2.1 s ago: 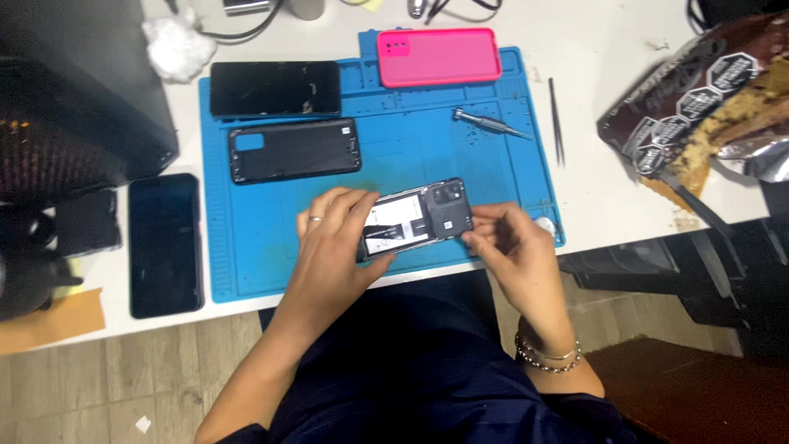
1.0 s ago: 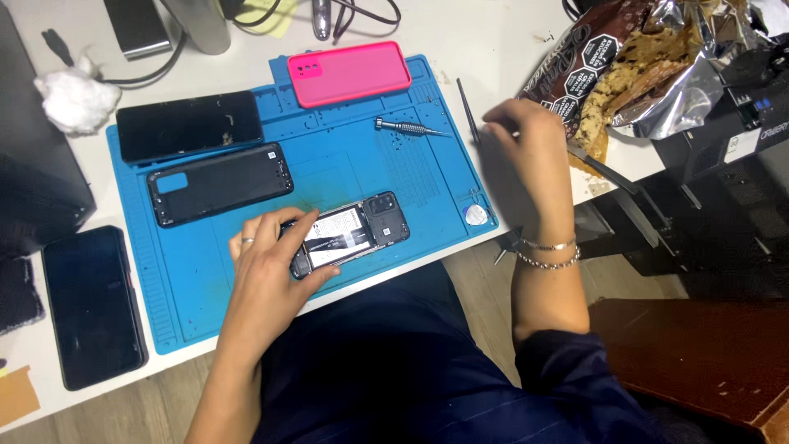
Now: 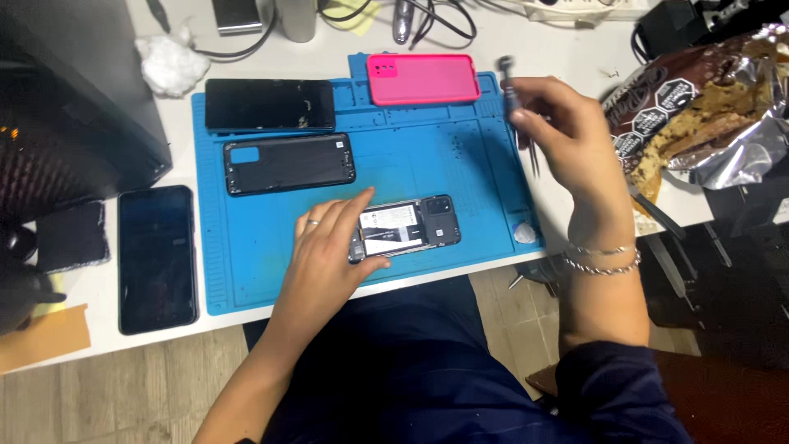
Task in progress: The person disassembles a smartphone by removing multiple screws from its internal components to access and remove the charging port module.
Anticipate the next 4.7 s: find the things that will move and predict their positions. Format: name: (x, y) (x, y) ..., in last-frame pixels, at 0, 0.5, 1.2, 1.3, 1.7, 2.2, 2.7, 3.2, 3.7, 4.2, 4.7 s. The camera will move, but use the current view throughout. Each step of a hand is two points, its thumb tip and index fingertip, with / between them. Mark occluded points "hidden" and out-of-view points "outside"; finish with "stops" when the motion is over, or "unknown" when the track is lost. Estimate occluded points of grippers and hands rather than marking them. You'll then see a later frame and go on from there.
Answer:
metal precision screwdriver: (510, 104) (392, 157) (360, 188) (360, 188) (358, 195) (351, 192) (343, 202) stops
left hand: (384, 268)/(370, 193) (359, 270)/(331, 179) (357, 268)/(338, 186) (357, 268)/(338, 185) (357, 267)/(336, 187) (358, 267)/(335, 187) (359, 267)/(332, 187) (359, 267)/(327, 185) stops
right hand: (501, 119)/(499, 92) (394, 169)/(383, 142) (351, 200)/(344, 188) (352, 203)/(343, 191) (356, 203)/(339, 191) (359, 205)/(344, 151) (346, 217)/(333, 165) (345, 212)/(329, 167) (344, 219)/(332, 171) (345, 212)/(330, 163) (341, 214)/(327, 166)

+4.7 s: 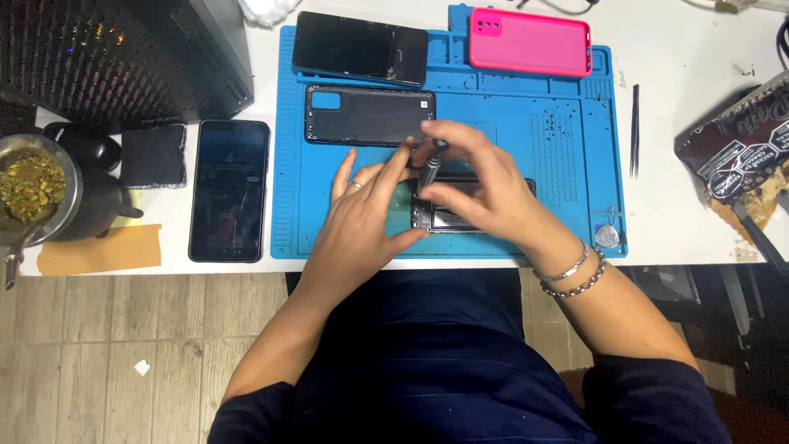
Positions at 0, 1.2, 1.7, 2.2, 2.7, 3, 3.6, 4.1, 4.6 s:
metal precision screwdriver: (429, 169) (436, 153) (432, 166) (436, 160) (435, 159) (434, 164) (439, 158) (433, 168) (433, 162)
right hand: (424, 181)/(422, 125) (428, 175)/(430, 111) (427, 179)/(427, 125) (441, 172)/(431, 121) (446, 168)/(430, 118) (438, 173)/(427, 121) (437, 171)/(436, 117) (428, 185)/(426, 129) (436, 177)/(424, 125)

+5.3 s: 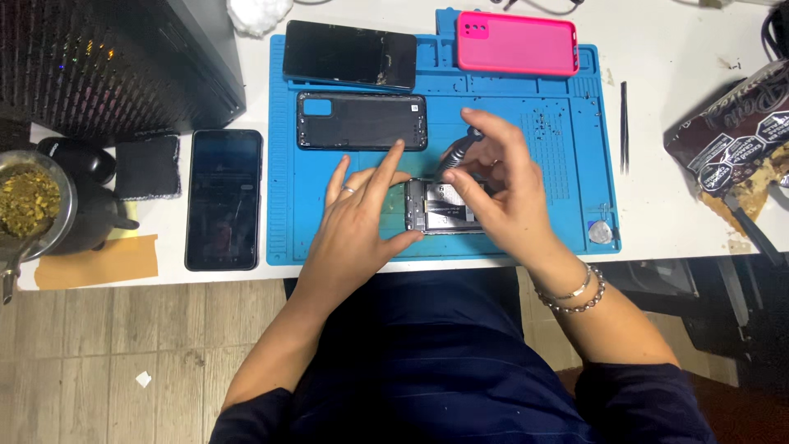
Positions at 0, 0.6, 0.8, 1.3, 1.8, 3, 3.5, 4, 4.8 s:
metal precision screwdriver: (454, 155) (450, 156) (440, 166) (441, 164) (439, 168) (441, 159) (443, 161) (437, 174) (435, 176)
right hand: (456, 174)/(471, 116) (453, 173)/(468, 116) (442, 180)/(445, 124) (436, 183)/(441, 127) (424, 189)/(436, 128) (425, 182)/(436, 120) (430, 180)/(442, 124) (426, 184)/(431, 134) (429, 185)/(431, 134)

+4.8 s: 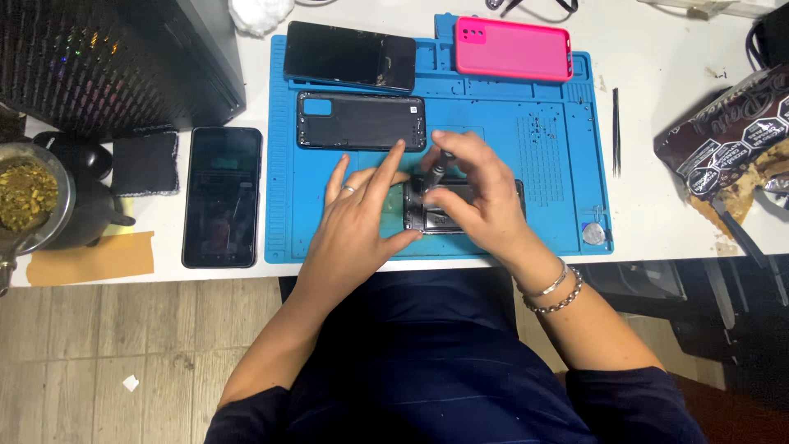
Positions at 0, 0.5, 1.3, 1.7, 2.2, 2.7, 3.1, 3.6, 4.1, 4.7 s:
metal precision screwdriver: (434, 174) (444, 159) (438, 173) (430, 180) (422, 183) (424, 183) (421, 183) (418, 186) (425, 179) (417, 186)
right hand: (428, 183)/(431, 133) (441, 175)/(454, 124) (437, 187)/(456, 136) (433, 189)/(435, 140) (422, 196)/(419, 147) (424, 196)/(423, 150) (422, 193)/(415, 148) (409, 208)/(416, 154) (419, 200)/(425, 144) (416, 202)/(415, 157)

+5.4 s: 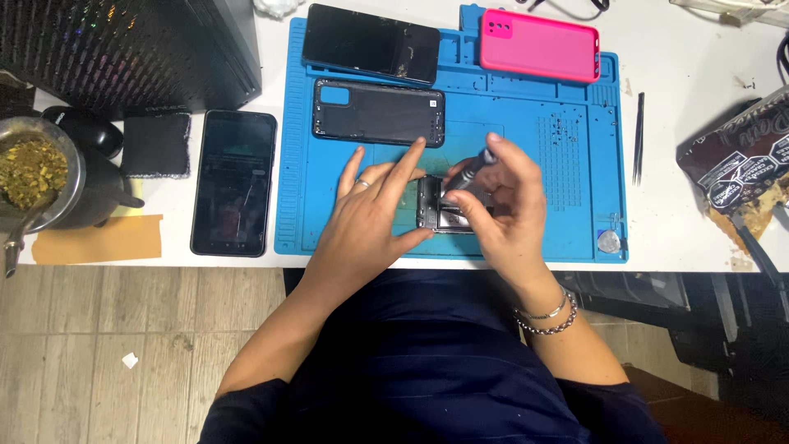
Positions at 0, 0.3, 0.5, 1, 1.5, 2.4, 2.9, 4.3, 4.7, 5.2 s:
metal precision screwdriver: (465, 176) (463, 174) (460, 174) (456, 175) (457, 172) (449, 182) (446, 180) (446, 184) (438, 187) (444, 184)
right hand: (450, 195)/(490, 140) (449, 192)/(495, 136) (446, 194)/(490, 140) (445, 194)/(481, 142) (452, 187)/(481, 140) (451, 191)/(461, 152) (442, 197)/(460, 150) (443, 198)/(453, 159) (435, 198)/(440, 162) (435, 204)/(443, 161)

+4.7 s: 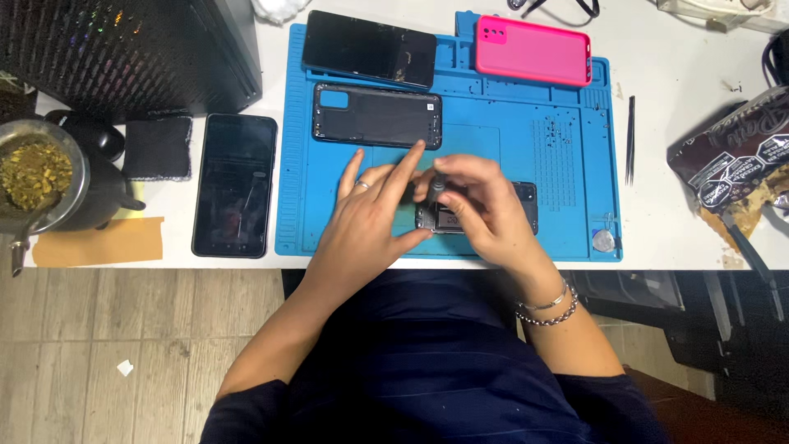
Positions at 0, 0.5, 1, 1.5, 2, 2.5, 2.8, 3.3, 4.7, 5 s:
metal precision screwdriver: (436, 187) (442, 184) (443, 185) (447, 179) (444, 184) (445, 186) (467, 197) (455, 200) (433, 219) (439, 207)
left hand: (427, 238)/(421, 146) (427, 239)/(421, 146) (426, 239)/(422, 147) (428, 240)/(423, 147) (428, 239)/(423, 148) (426, 242)/(430, 151) (421, 242)/(444, 158) (419, 241)/(440, 158) stops
right hand: (434, 198)/(438, 163) (434, 204)/(441, 162) (433, 203)/(451, 157) (440, 196)/(455, 149) (432, 203)/(441, 157) (441, 205)/(462, 154) (453, 217)/(495, 168) (445, 220)/(479, 171) (434, 225)/(434, 202) (430, 222)/(440, 193)

